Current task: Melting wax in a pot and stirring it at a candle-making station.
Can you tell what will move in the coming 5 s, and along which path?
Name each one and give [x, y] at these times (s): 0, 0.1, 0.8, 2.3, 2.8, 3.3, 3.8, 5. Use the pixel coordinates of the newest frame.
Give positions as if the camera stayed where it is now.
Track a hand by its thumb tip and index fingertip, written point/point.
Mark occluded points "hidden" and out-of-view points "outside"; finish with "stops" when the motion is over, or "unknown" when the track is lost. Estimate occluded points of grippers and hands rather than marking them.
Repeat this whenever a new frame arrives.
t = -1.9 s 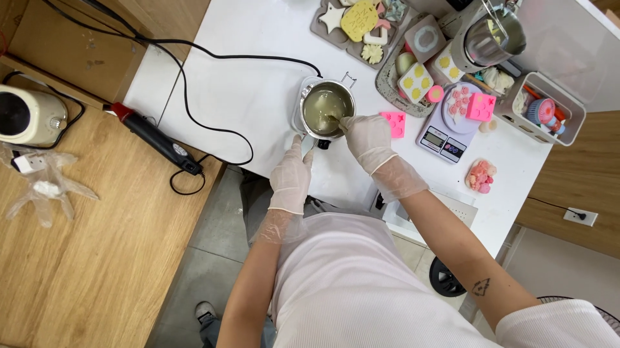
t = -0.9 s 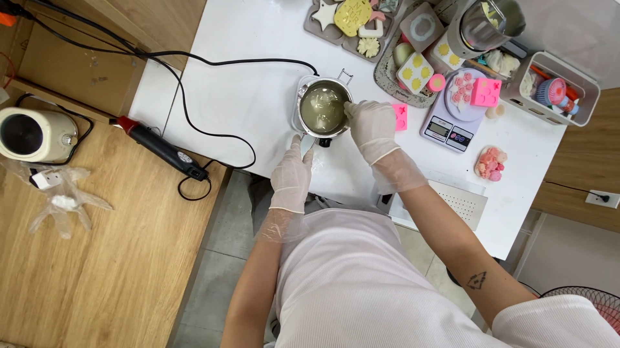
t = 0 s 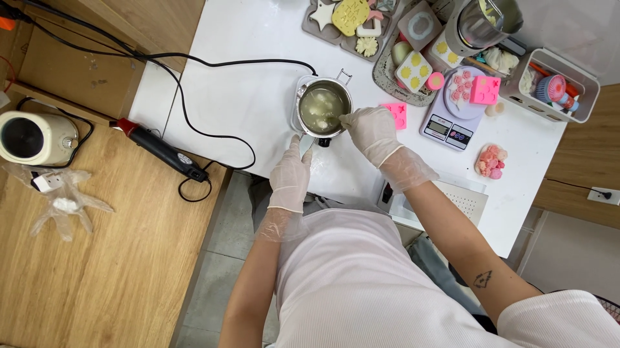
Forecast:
gold stirring spoon: [335, 119] [333, 115] [327, 115] [330, 117] [329, 117] [330, 113] [331, 108] [329, 100]
right hand: [345, 124]/[342, 120] [342, 124]/[340, 120] [335, 122]/[335, 122] [339, 123]/[336, 118] [337, 119]/[337, 115] [335, 118]/[332, 113] [333, 109]/[336, 107] [334, 104]/[340, 103]

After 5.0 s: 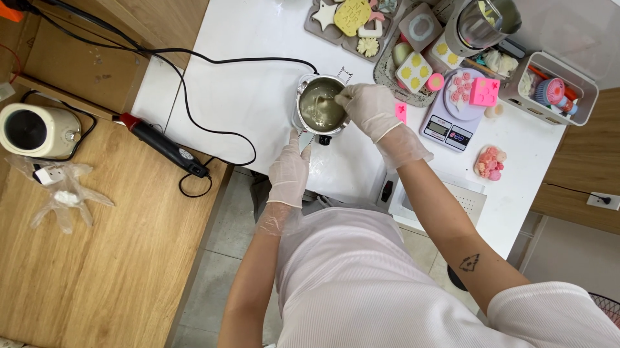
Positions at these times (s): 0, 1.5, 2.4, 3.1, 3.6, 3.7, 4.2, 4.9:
gold stirring spoon: [331, 98] [335, 98] [338, 98] [334, 107] [342, 105] [333, 107] [348, 89] [346, 109]
left hand: [308, 149]/[291, 130] [308, 147]/[292, 131] [308, 146]/[292, 130] [309, 146]/[292, 129] [309, 145]/[292, 127] [309, 145]/[292, 127] [308, 142]/[291, 124] [268, 150]/[246, 145]
right hand: [337, 101]/[342, 101] [342, 101]/[347, 99] [340, 100]/[344, 97] [338, 107]/[342, 105] [339, 105]/[345, 105] [340, 104]/[344, 104] [357, 90]/[362, 77] [405, 97]/[403, 87]

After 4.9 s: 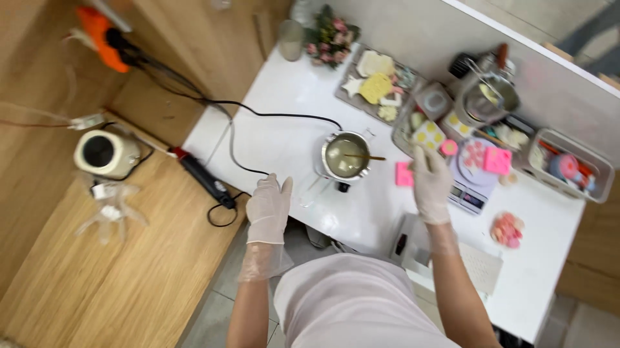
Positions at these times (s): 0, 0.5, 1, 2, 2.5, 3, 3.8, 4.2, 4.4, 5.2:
gold stirring spoon: [363, 157] [348, 160] [368, 159] stops
black heat gun with red nozzle: [203, 177] [203, 177] [203, 177] [195, 168] [296, 152] [350, 164] [354, 186] [350, 183] [344, 179] [349, 178]
left hand: [293, 184]/[274, 178] [237, 288]/[207, 260] [125, 160]/[124, 175] [211, 144]/[180, 141] [238, 106]/[260, 104] [300, 191]/[309, 175] [297, 171]/[296, 165] [292, 169]/[292, 164] [289, 164]/[288, 159] [292, 160]/[293, 156]
right hand: [415, 151]/[413, 143] [349, 169]/[346, 161] [258, 165]/[254, 160] [184, 209]/[218, 131] [264, 169]/[284, 120] [349, 148]/[358, 129] [362, 175]/[366, 156] [355, 173]/[361, 154] [350, 167]/[356, 148] [355, 165]/[360, 149]

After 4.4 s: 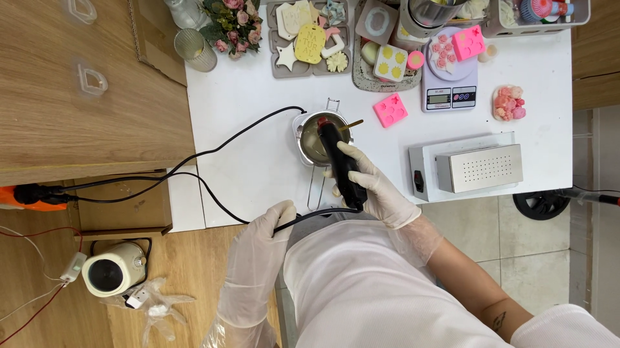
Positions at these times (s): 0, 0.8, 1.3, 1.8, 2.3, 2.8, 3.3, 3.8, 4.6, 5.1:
left hand: [293, 217]/[287, 206] [294, 212]/[289, 200] [289, 213]/[284, 200] [292, 213]/[288, 198] [297, 213]/[288, 200] [297, 216]/[288, 203] [298, 216]/[289, 204] [301, 221]/[290, 209] [304, 217]/[294, 205] [306, 217]/[295, 203]
right hand: [350, 174]/[339, 143] [353, 170]/[343, 140] [351, 168]/[340, 139] [351, 168]/[338, 140] [354, 167]/[341, 139] [355, 167]/[342, 140] [355, 164]/[342, 135] [353, 163]/[339, 135] [357, 161]/[345, 132] [359, 162]/[346, 135]

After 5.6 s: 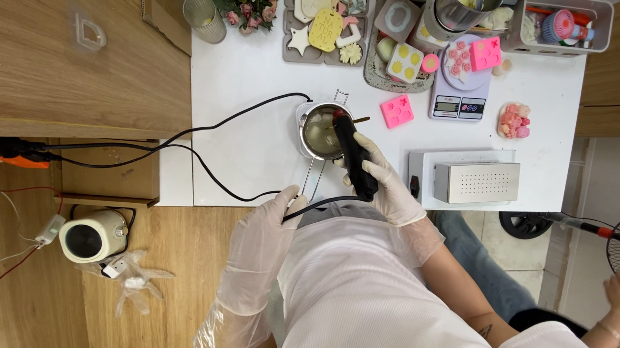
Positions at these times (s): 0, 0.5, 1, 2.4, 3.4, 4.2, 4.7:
black heat gun with red nozzle: [355, 155] [337, 158] [334, 149] [368, 190] [375, 180] [345, 173] [346, 165]
left hand: [304, 205]/[294, 190] [298, 207]/[288, 188] [292, 206]/[283, 187] [313, 233]/[306, 213] [315, 236]/[311, 208] [279, 225]/[275, 210] [289, 221]/[282, 199]
right hand: [365, 162]/[352, 134] [354, 165]/[335, 136] [350, 154]/[332, 126] [383, 191]/[364, 166] [392, 194]/[375, 156] [350, 187]/[341, 153] [356, 172]/[346, 140]

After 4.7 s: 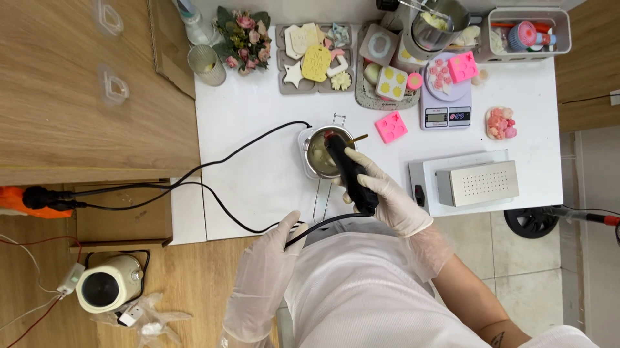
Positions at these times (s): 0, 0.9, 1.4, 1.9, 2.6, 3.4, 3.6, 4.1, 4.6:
black heat gun with red nozzle: [351, 173] [351, 170] [302, 159] [313, 194] [222, 192] [238, 164] [235, 156] [235, 152] [226, 169]
left hand: [305, 232]/[295, 213] [305, 229]/[313, 207] [297, 224]/[277, 191] [341, 252]/[298, 211] [241, 229]/[215, 209] [244, 197]/[228, 188] [244, 192]/[223, 184] [245, 183]/[219, 166] [227, 196]/[208, 185]
right hand: [362, 177]/[346, 150] [360, 200]/[341, 157] [319, 228]/[297, 185] [341, 228]/[308, 197] [351, 174]/[343, 136] [368, 207]/[368, 183] [364, 206]/[360, 185] [356, 194]/[354, 174] [361, 194]/[359, 175]

